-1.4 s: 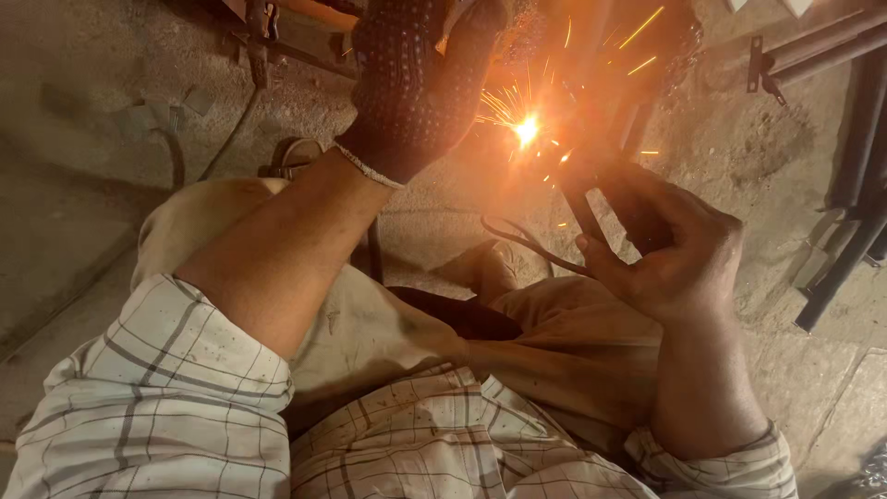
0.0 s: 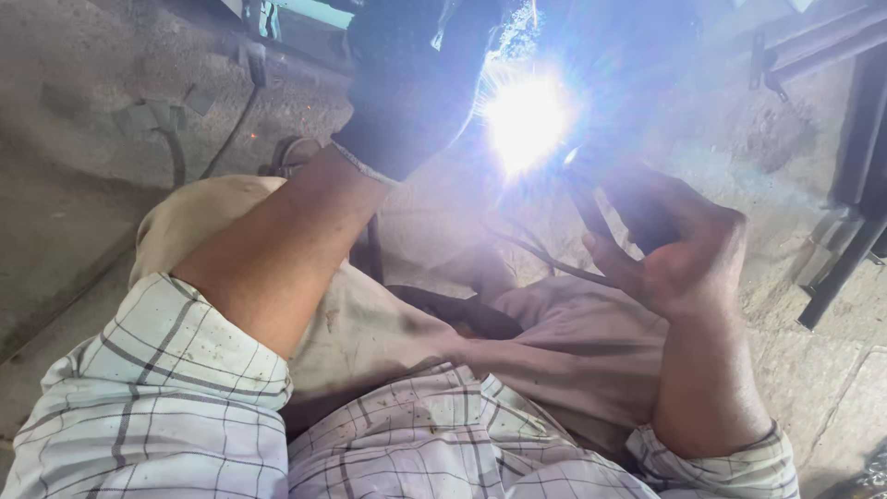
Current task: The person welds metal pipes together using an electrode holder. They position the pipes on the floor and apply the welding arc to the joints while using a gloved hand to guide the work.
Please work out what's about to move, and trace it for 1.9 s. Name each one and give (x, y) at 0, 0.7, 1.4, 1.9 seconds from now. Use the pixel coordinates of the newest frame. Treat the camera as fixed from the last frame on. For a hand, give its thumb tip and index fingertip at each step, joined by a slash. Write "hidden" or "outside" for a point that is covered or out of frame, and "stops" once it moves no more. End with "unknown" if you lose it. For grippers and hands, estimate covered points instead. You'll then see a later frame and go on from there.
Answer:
red and black electrode holder: (617, 187) (620, 170) (612, 175) (619, 169)
right hand: (598, 229)/(616, 166) (600, 238)/(647, 172) (587, 241)/(636, 175) (618, 228)/(637, 183)

